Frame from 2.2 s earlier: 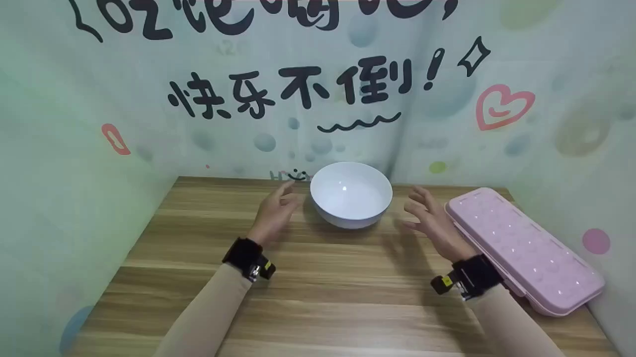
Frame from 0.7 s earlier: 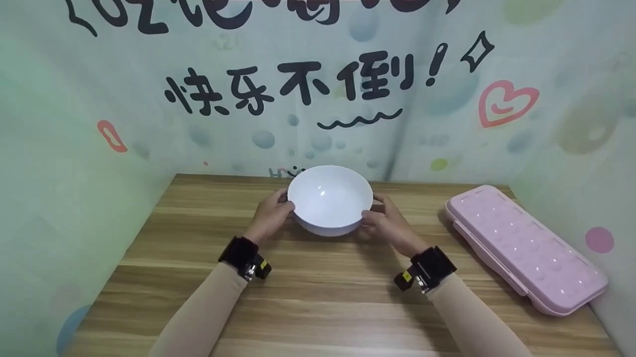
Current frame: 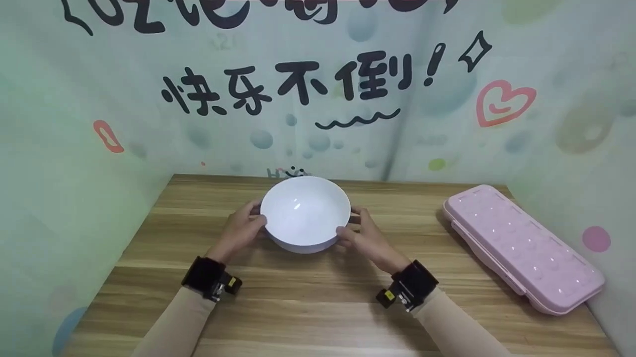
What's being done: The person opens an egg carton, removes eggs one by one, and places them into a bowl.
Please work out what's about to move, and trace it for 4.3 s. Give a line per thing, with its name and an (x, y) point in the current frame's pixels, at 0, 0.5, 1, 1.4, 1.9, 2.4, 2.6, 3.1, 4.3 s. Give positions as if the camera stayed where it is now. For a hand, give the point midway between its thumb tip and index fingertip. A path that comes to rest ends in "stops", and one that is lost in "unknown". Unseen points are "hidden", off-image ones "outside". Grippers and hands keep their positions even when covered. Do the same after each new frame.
white bowl: (305, 213) (290, 221) (285, 225) stops
pink plastic egg carton: (522, 248) (522, 248) (522, 248) (522, 248) (522, 248) (522, 248) (522, 248) (523, 254) (482, 238)
left hand: (264, 202) (249, 207) (243, 213) (242, 212) (267, 190) (351, 196) (378, 209) (396, 230) (381, 221)
right hand: (340, 211) (326, 220) (319, 226) (321, 226) (413, 207) (554, 242) (582, 261) (592, 284) (544, 248)

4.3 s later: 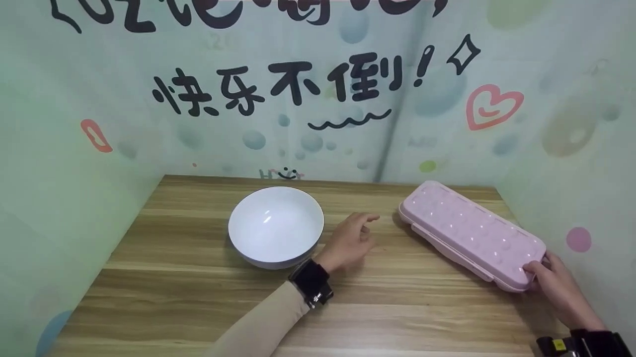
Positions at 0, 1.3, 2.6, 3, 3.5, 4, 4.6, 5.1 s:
pink plastic egg carton: (472, 235) (414, 224) (402, 219) stops
left hand: (374, 220) (358, 218) (353, 226) (352, 226) (361, 226) (379, 227) (381, 218) (383, 216)
right hand: (532, 244) (469, 218) (455, 199) (455, 200) (442, 194) (416, 225) (423, 225) (422, 222)

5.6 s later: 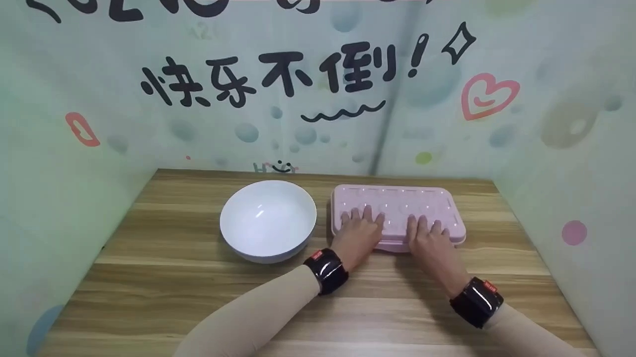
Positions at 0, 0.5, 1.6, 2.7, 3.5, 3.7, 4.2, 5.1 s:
pink plastic egg carton: (396, 218) (397, 220) (397, 217) (399, 203) (396, 191) stops
left hand: (375, 212) (375, 226) (342, 214) (339, 217) (339, 218) (339, 218) (339, 219) (337, 222)
right hand: (414, 217) (415, 220) (450, 222) (465, 155) (452, 131) (449, 132) (443, 133) (434, 139)

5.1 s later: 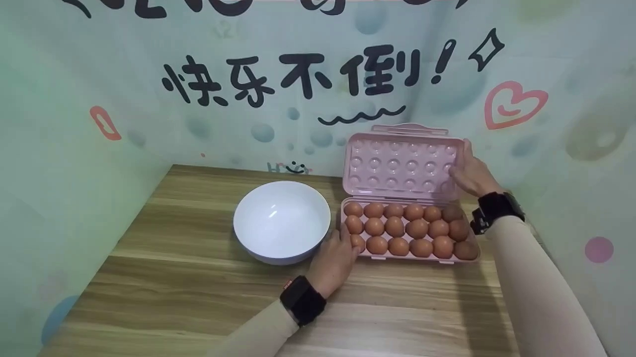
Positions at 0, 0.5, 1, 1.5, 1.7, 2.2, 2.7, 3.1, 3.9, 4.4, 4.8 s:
left hand: (351, 228) (350, 230) (349, 231) (350, 231) (351, 230) (351, 227) (356, 225) (348, 208) (303, 197) (304, 198) (307, 201)
right hand: (453, 146) (452, 149) (452, 149) (463, 144) (466, 149) (469, 173) (454, 194) (429, 206) (352, 227) (350, 231) (346, 232)

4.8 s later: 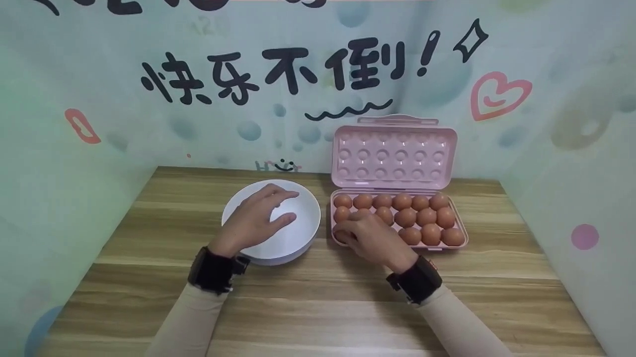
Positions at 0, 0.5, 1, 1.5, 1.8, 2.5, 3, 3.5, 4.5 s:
brown egg: (342, 235) (343, 233) (346, 211) (333, 217) (330, 217) (286, 207) (265, 217) (260, 227) hidden
left hand: (295, 199) (296, 197) (316, 197) (336, 210) (332, 209) (289, 201) (268, 211) (260, 220) (288, 212)
right hand: (336, 229) (338, 225) (345, 197) (337, 204) (336, 204) (355, 206) (358, 209) (357, 214) (358, 218)

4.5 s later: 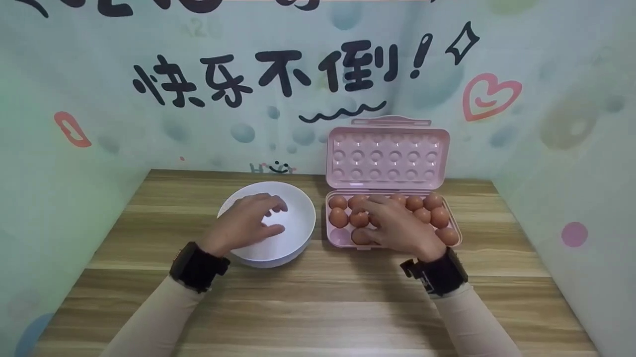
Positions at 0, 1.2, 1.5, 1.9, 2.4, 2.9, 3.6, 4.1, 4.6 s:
brown egg: (361, 236) (360, 236) (361, 233) (355, 212) (344, 215) (338, 215) (301, 208) (270, 216) (254, 229)
left hand: (283, 214) (327, 217) (328, 213) (339, 206) (344, 207) (340, 207) (302, 202) (270, 212) (255, 222)
right hand: (353, 219) (362, 230) (359, 226) (352, 204) (345, 204) (345, 206) (357, 204) (365, 200) (363, 202)

